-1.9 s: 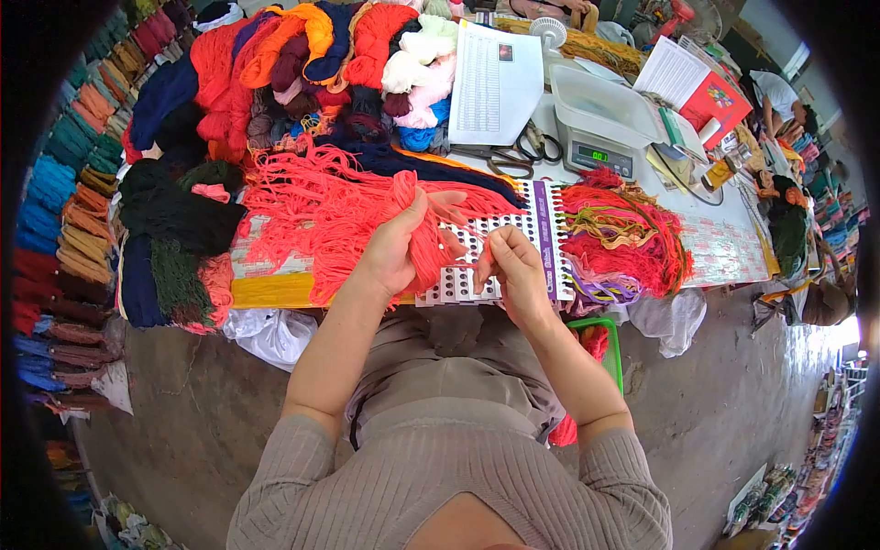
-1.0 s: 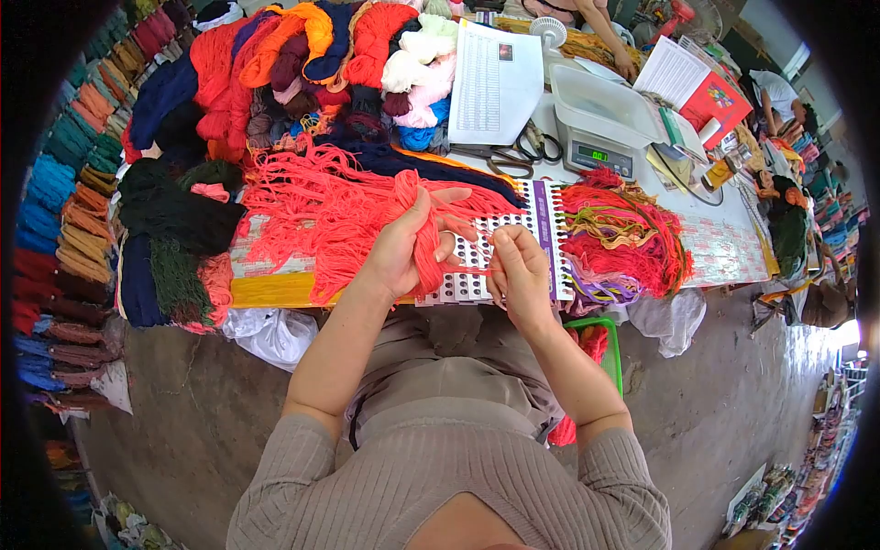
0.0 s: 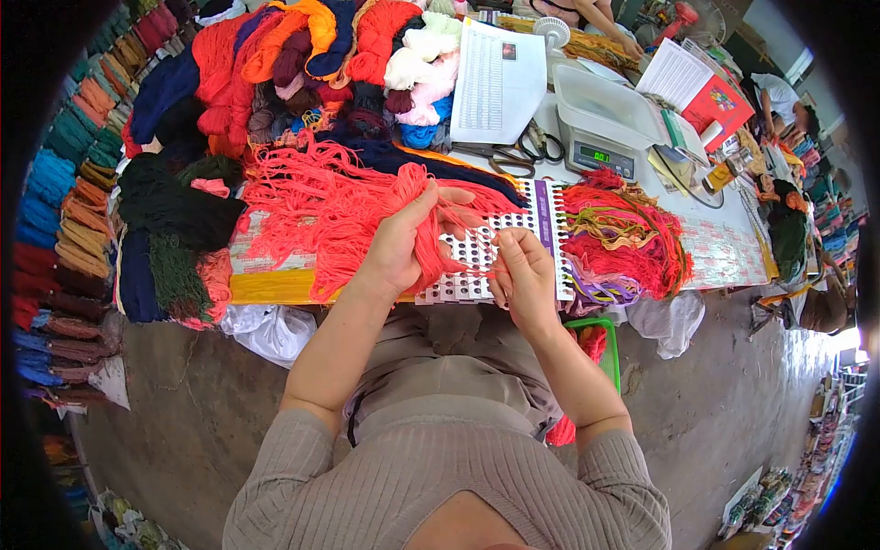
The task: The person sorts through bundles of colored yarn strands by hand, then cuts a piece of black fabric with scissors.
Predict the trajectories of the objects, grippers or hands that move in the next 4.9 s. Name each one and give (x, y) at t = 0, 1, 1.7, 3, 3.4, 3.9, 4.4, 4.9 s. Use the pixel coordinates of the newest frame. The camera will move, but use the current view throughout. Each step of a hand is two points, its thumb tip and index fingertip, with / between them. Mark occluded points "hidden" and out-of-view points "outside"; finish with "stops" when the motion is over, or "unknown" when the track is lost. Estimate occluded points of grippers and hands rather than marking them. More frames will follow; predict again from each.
coral yarn bundle: (415, 231) (288, 243) (410, 234) (441, 241) (386, 224) (431, 225) (445, 231) (439, 233)
left hand: (428, 181)/(466, 197) (188, 206)/(192, 196) (419, 161)/(431, 170) (498, 200)/(508, 193) (371, 157)/(376, 156) (470, 206)/(492, 207) (454, 186)/(492, 196) (450, 180)/(485, 190)
right hand: (510, 234)/(498, 244) (784, 265)/(781, 266) (521, 218)/(519, 222) (519, 215)/(521, 217) (505, 225)/(517, 214) (476, 234)/(475, 230) (511, 226)/(502, 239) (521, 227)/(510, 243)

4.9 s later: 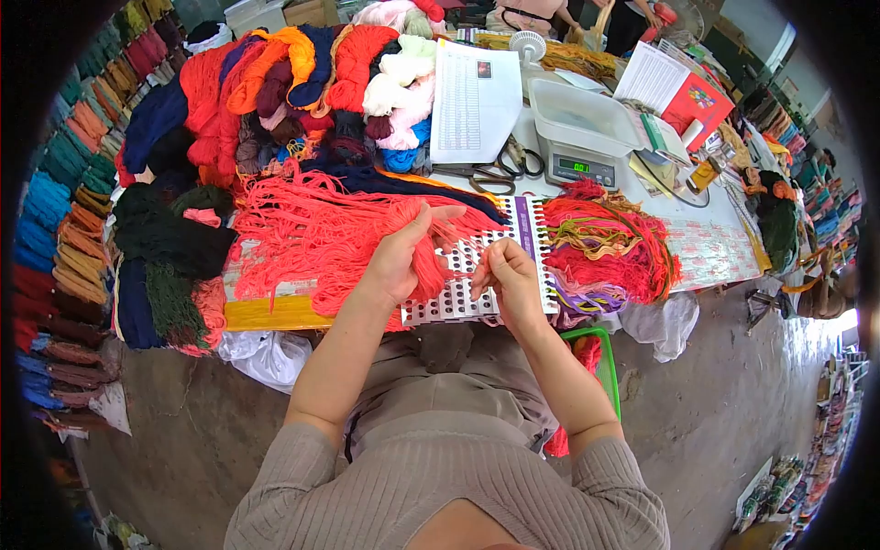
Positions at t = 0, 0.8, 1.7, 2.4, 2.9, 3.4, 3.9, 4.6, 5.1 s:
coral yarn bundle: (417, 256) (419, 252) (417, 258) (402, 276) (275, 262) (440, 262) (447, 254) (450, 253) (337, 233)
left hand: (424, 204)/(459, 211) (421, 202)/(461, 212) (422, 201)/(462, 210) (410, 206)/(432, 237) (157, 226)/(164, 212) (468, 212)/(484, 228) (498, 231)/(501, 236) (499, 226)/(504, 225) (313, 157)/(318, 156)
right hand: (496, 245)/(487, 261) (497, 244)/(485, 263) (481, 255)/(475, 268) (527, 233)/(521, 235) (791, 260)/(787, 258) (516, 230)/(516, 231) (508, 231)/(509, 233) (513, 230)/(518, 231) (499, 245)/(513, 234)

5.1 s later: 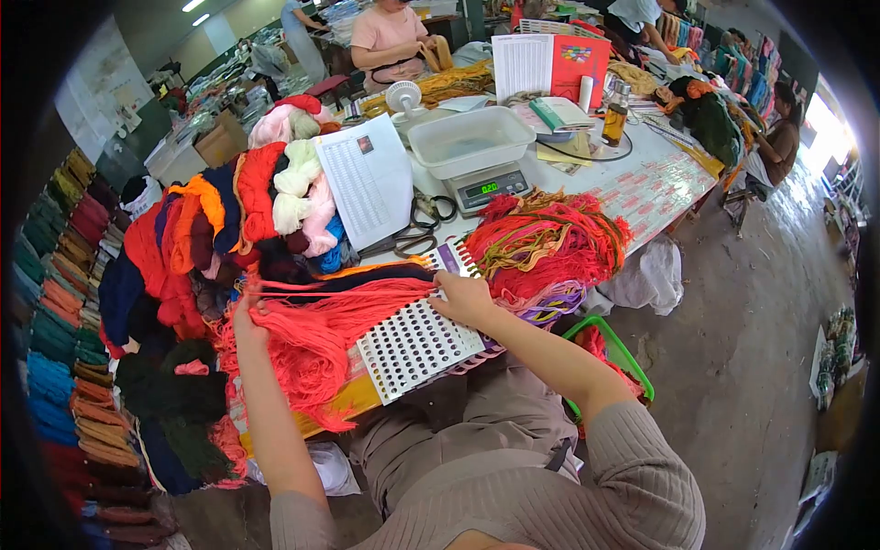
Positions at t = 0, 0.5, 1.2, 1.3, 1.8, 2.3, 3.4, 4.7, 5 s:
coral yarn bundle: (300, 346) (387, 343) (352, 339) (349, 338) (349, 338) (350, 339) (266, 379) (368, 312) (399, 311)
left hand: (253, 292)/(257, 289) (389, 299)/(417, 293) (335, 297)/(373, 286) (332, 297)/(369, 287) (331, 294)/(369, 288) (331, 295)/(370, 288) (181, 353)/(189, 327) (380, 257)/(394, 249) (422, 281)/(425, 294)
right hand: (433, 301)/(442, 285) (402, 323)/(403, 324) (419, 312)/(417, 326) (419, 312)/(418, 327) (417, 314)/(416, 328) (414, 320)/(417, 332) (673, 159)/(664, 154) (448, 281)/(455, 279) (444, 289)/(452, 279)

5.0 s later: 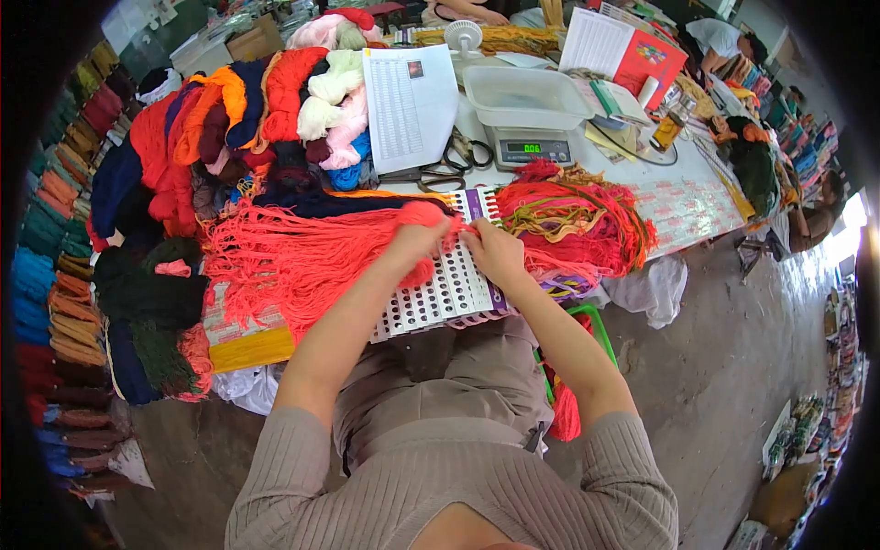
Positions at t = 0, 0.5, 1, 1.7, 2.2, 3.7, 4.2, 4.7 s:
coral yarn bundle: (413, 247) (334, 249) (326, 240) (284, 241) (322, 333) (370, 369) (463, 359) (658, 372)
left hand: (445, 222)/(443, 236) (299, 176)/(309, 172) (382, 225)/(380, 210) (315, 221)/(308, 201) (311, 327)/(353, 279) (337, 418)/(327, 406) (460, 380)/(464, 367) (400, 281)/(415, 260)
right hand: (466, 236)/(477, 229) (461, 242)/(474, 228) (449, 247)/(471, 235) (452, 246)/(472, 233) (408, 400)/(385, 413) (438, 360)/(438, 348) (492, 392)/(467, 359) (688, 362)/(686, 347)

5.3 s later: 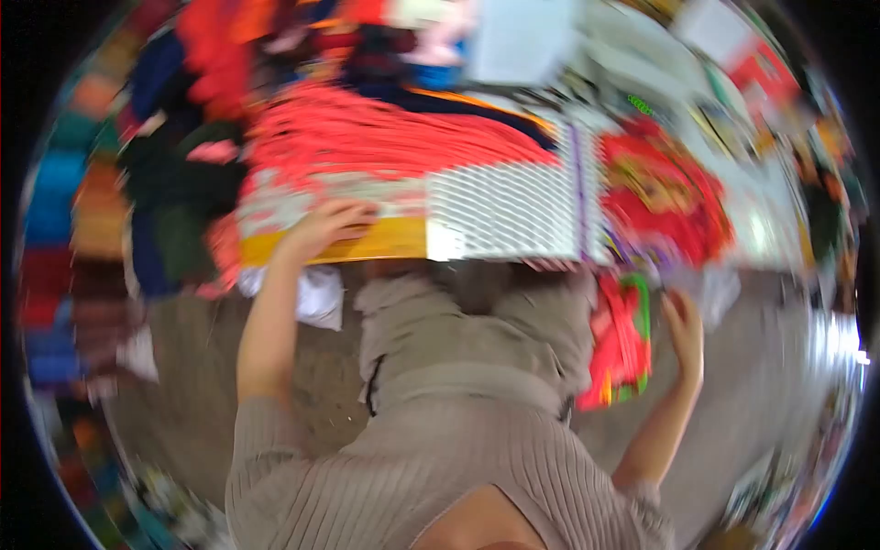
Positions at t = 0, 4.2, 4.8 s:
black yarn skein: (179, 176) (748, 98) (819, 245)
left hand: (354, 203)/(368, 203) outside unknown

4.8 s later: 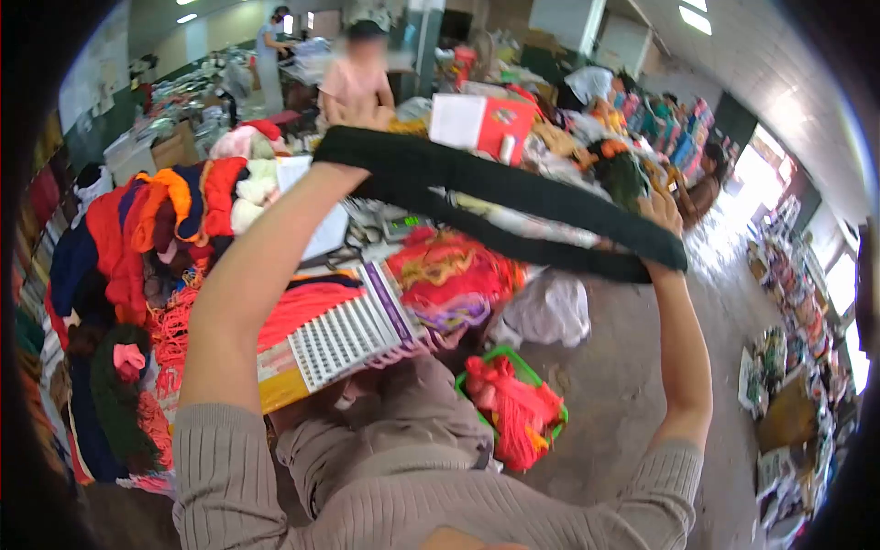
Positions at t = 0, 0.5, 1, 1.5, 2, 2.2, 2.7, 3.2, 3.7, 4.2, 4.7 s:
black yarn skein: (502, 199) (519, 200) (522, 262) (567, 339) (501, 366) (428, 390) (407, 383) (404, 387) (404, 393) (409, 384) (441, 374)
large black-handled scissors: (360, 231) (360, 231) (360, 231) (360, 231) (360, 231) (360, 231) (357, 230) (365, 233) (464, 306) (464, 423) (466, 405)
left hand: (391, 120)/(383, 104) (388, 155)/(392, 141) (447, 190)/(450, 160) (495, 371)/(503, 368) (496, 405)/(501, 412) (432, 410)/(423, 428) (396, 388)/(398, 408) (396, 389)/(398, 409) (377, 373)/(388, 410) (376, 363)/(393, 397) (440, 390)/(424, 411)
right hand: (636, 216)/(642, 199) (627, 226)/(630, 197) (632, 283)/(628, 276) (628, 292)/(588, 261) (537, 308)/(507, 306) (468, 354)/(463, 358) (360, 236)/(365, 226) (369, 239)/(375, 234) (457, 318)/(452, 307) (476, 437)/(462, 441) (464, 416)/(460, 421)

